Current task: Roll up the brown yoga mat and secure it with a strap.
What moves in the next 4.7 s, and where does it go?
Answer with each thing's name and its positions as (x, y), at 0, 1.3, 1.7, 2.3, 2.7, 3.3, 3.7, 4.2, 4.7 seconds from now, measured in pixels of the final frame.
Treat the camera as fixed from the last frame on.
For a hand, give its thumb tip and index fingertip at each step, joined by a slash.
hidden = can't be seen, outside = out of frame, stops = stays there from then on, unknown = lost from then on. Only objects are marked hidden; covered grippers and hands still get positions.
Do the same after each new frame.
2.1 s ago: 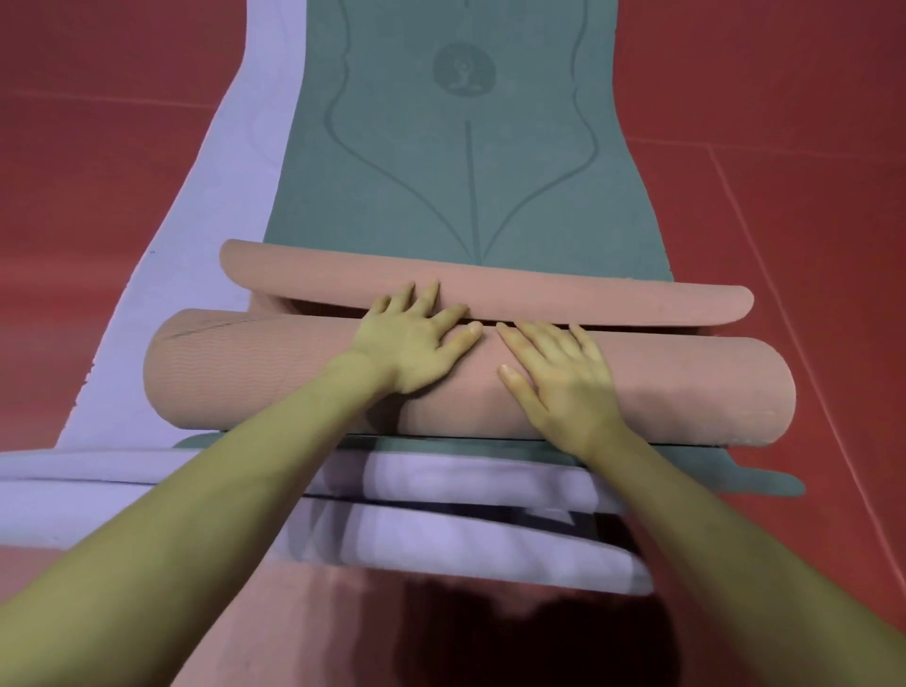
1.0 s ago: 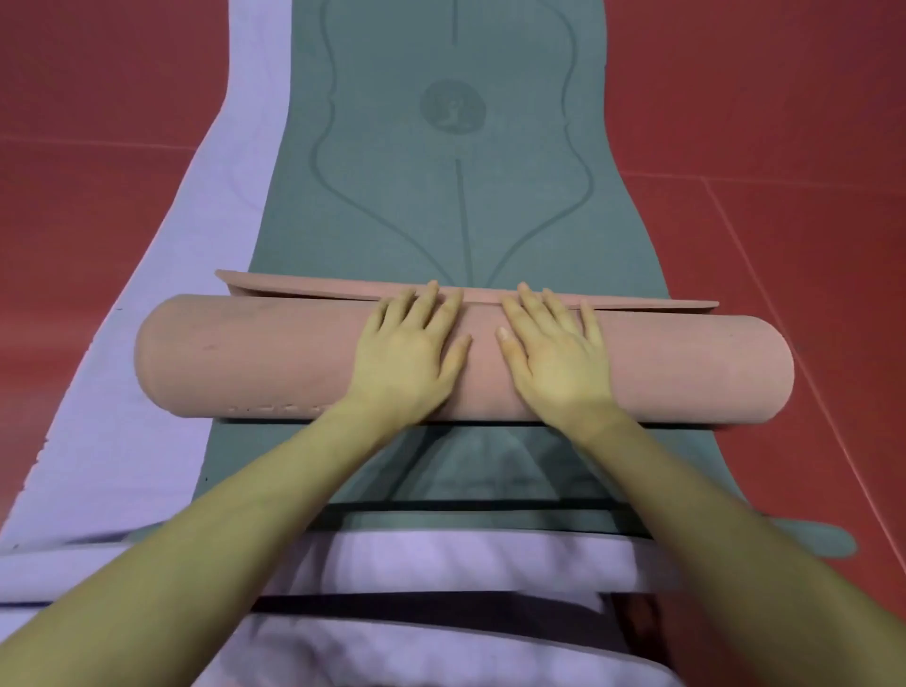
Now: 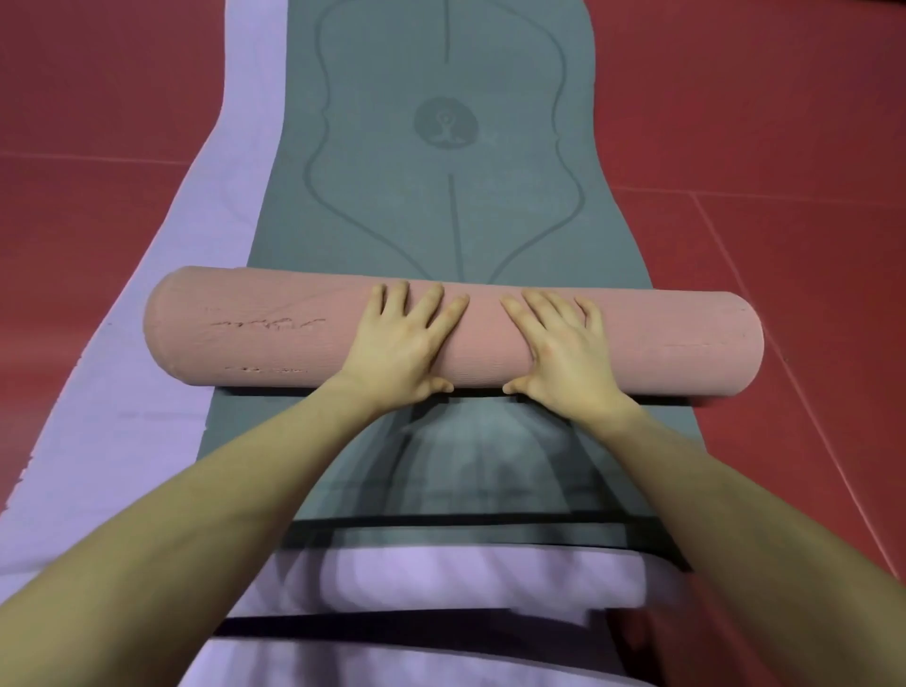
pinkish-brown yoga mat: (467, 337) (468, 386) (473, 389) (498, 534) (494, 597) (484, 551) (509, 552) (566, 598) hidden
left hand: (431, 406)/(442, 305) (522, 429)/(510, 314) (511, 446)/(518, 334) (569, 643)/(585, 472) outside/(597, 528) outside/(846, 567) outside/(889, 583) outside unknown
right hand: (510, 401)/(510, 305) (564, 453)/(571, 328) (567, 446)/(572, 332) (639, 671)/(661, 490) outside/(650, 557) outside outside outside unknown

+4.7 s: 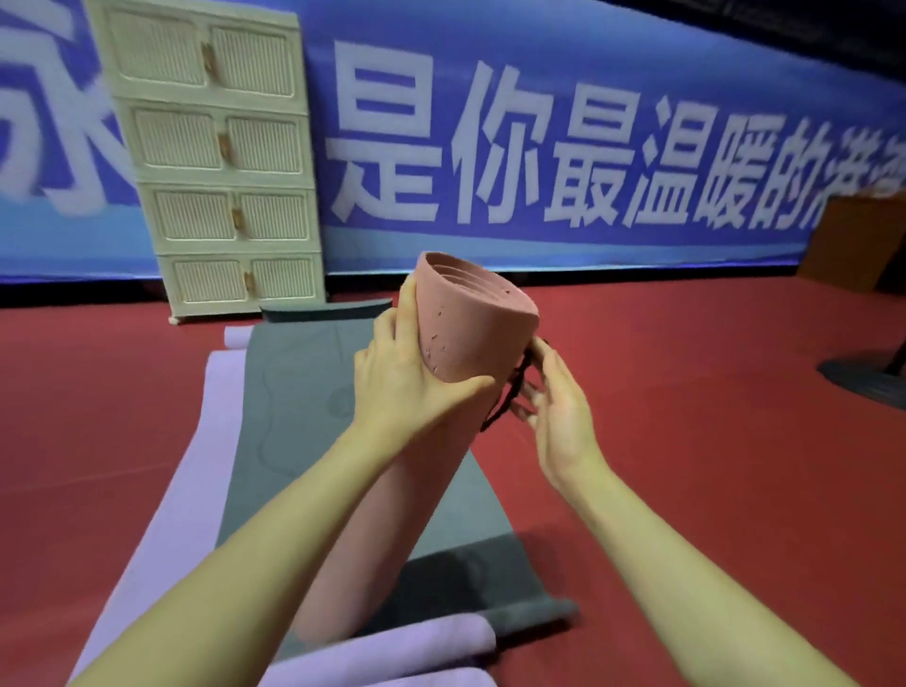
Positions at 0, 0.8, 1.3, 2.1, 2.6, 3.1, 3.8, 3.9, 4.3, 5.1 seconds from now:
pinkish-brown yoga mat: (418, 460) (455, 450) (461, 423) (416, 402) (408, 398) (400, 416) (404, 433) (405, 433) (406, 430) (384, 444)
black loop strap: (510, 392) (536, 327) (533, 314) (481, 302) (465, 263) (459, 308) (457, 375) (451, 368) (423, 348) (386, 340)
left hand: (493, 381)/(409, 271) (452, 301)/(451, 293) (469, 279)/(468, 274) (416, 259)/(420, 260) (409, 262)/(411, 248) (413, 285)/(412, 285) (411, 287)/(421, 294) (436, 307)/(426, 296) (392, 284)/(405, 277) (323, 270)/(338, 279)
right hand: (540, 349)/(513, 333) (513, 281)/(503, 259) (522, 280)/(504, 266) (483, 270)/(467, 258) (468, 275)/(451, 257) (454, 274)/(441, 262) (454, 285)/(449, 274) (440, 274)/(435, 260) (444, 282)/(475, 256) (451, 310)/(448, 311)

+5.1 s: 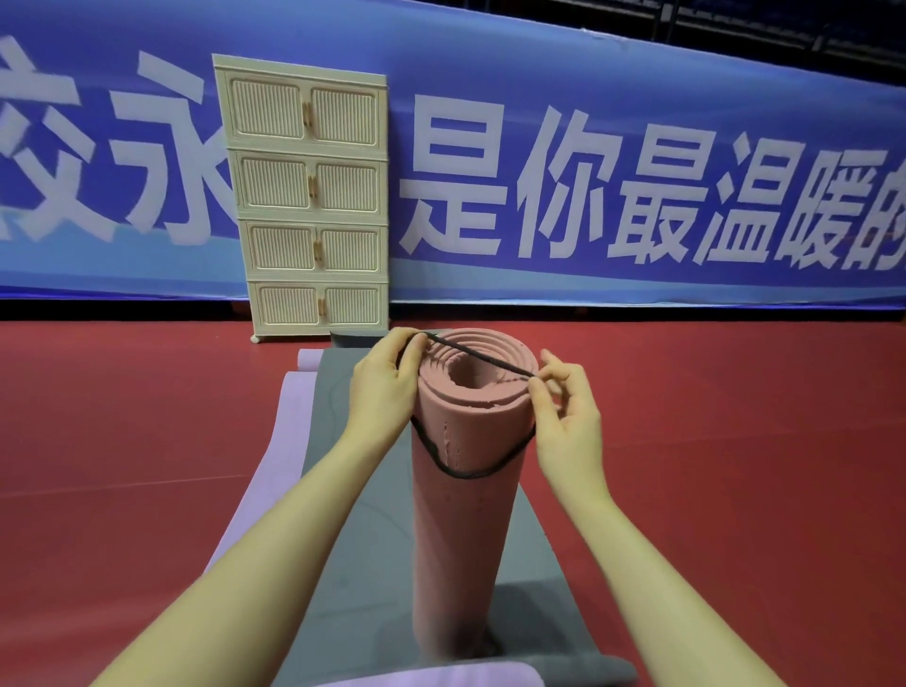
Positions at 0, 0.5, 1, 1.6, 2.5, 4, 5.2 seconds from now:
pinkish-brown yoga mat: (464, 507) (445, 506) (445, 506) (445, 506) (445, 506) (306, 471) (382, 610)
black loop strap: (474, 411) (483, 485) (449, 453) (448, 499) (453, 538) (366, 482) (361, 673)
left hand: (417, 336)/(428, 344) (412, 332)/(420, 346) (373, 385)/(379, 383) (383, 434)/(388, 447) (388, 477)/(404, 485) (333, 492)/(319, 455) (399, 653)/(398, 564)
right hand: (531, 381)/(530, 384) (556, 357)/(556, 362) (522, 390)/(517, 387) (517, 448)/(517, 454) (518, 480)/(501, 483) (343, 524)/(370, 457) (436, 648)/(433, 571)

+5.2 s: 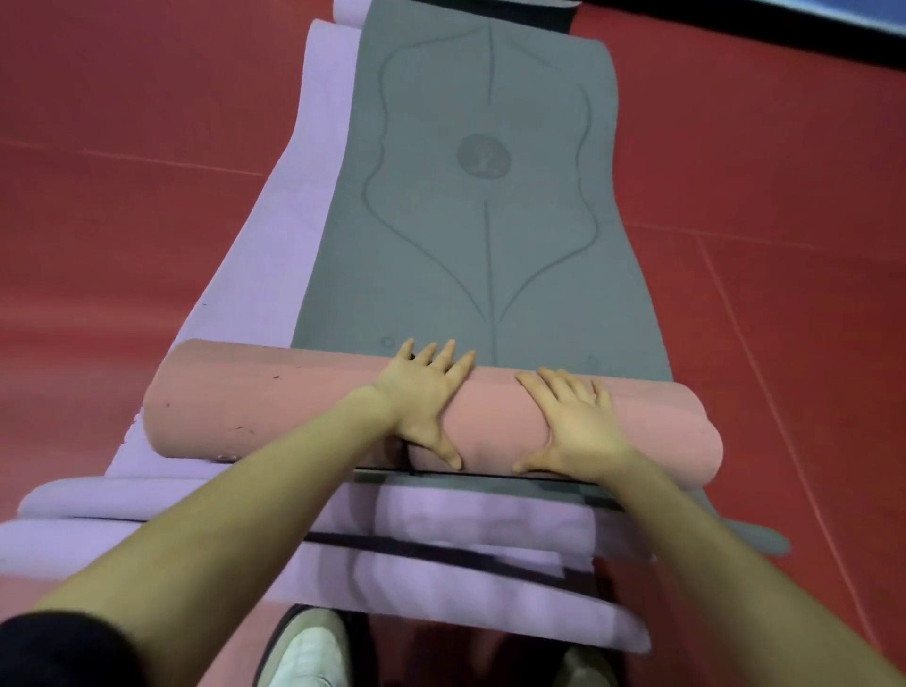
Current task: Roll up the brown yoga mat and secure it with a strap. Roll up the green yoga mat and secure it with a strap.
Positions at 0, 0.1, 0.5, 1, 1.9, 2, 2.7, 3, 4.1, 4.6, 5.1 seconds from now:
pinkish-brown yoga mat: (446, 418) (448, 419) (441, 388) (178, 371) outside outside (81, 390) stops
green yoga mat: (484, 191) (484, 191) (484, 191) (484, 191) (484, 191) (484, 191) (484, 191) (491, 268) (510, 324) (510, 343) (512, 351)
black loop strap: (403, 453) (404, 455) hidden hidden outside outside outside outside hidden hidden hidden
left hand: (459, 460)/(468, 346) (466, 460)/(475, 355) (439, 447)/(449, 339) (191, 448)/(117, 309) outside outside (408, 449)/(397, 422) (457, 487)/(429, 458) (481, 462)/(480, 416) (460, 485)/(458, 450) (442, 518)/(436, 478)
right hand: (510, 465)/(519, 367) (511, 460)/(520, 368) (515, 461)/(519, 361) (320, 409)/(255, 291) outside outside (482, 475)/(490, 443) (515, 492)/(510, 472) (531, 424)/(537, 430) (524, 503)/(525, 463) (547, 522)/(550, 488)

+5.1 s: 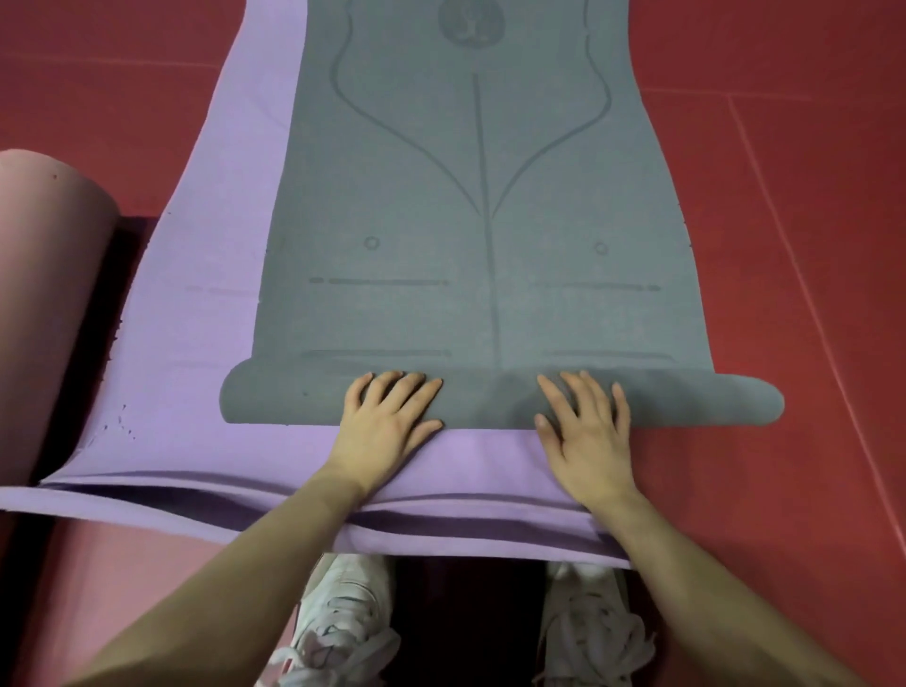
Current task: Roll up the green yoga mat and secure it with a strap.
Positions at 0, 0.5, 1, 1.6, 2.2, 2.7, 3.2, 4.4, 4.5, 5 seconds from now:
green yoga mat: (484, 205) (473, 224) (465, 235) (465, 242) (467, 244) (471, 242) (471, 242) (471, 221) (471, 221) (471, 203)
left hand: (435, 415)/(428, 378) (411, 434)/(409, 413) (407, 436)/(407, 413) (410, 423)/(401, 412) (434, 421)/(434, 388) (443, 409)/(446, 371) (455, 397)/(448, 358) (453, 347)/(443, 318) (451, 336)/(441, 311) (450, 318)/(443, 292)
right hand: (546, 413)/(550, 381) (522, 442)/(522, 418) (515, 444)/(511, 422) (507, 452)/(510, 424) (496, 435)/(504, 398) (493, 418)/(496, 383) (494, 391)/(488, 360) (497, 342)/(494, 315) (498, 344)/(500, 320) (494, 308)/(497, 296)

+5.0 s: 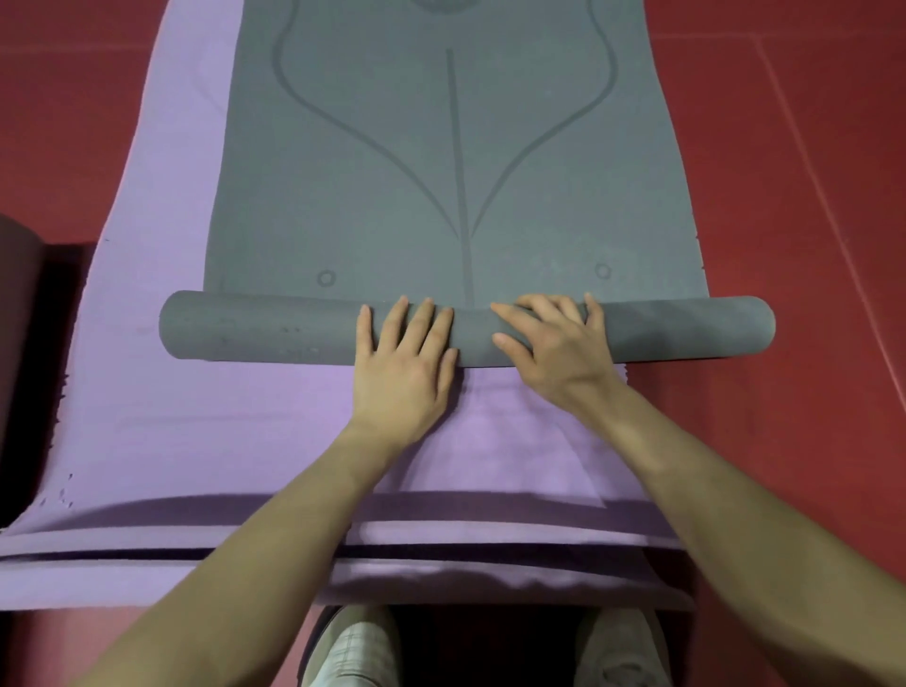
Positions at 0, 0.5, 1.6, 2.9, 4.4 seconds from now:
green yoga mat: (462, 205) (458, 185) (462, 267) (462, 276) (459, 211)
left hand: (446, 347)/(436, 313) (451, 324)/(442, 278) (462, 453)/(457, 403) (450, 408)/(434, 380) (455, 344)/(446, 296)
right hand: (497, 333)/(498, 312) (494, 348)/(501, 281) (513, 454)/(520, 405) (505, 437)/(505, 393) (501, 359)/(500, 316)

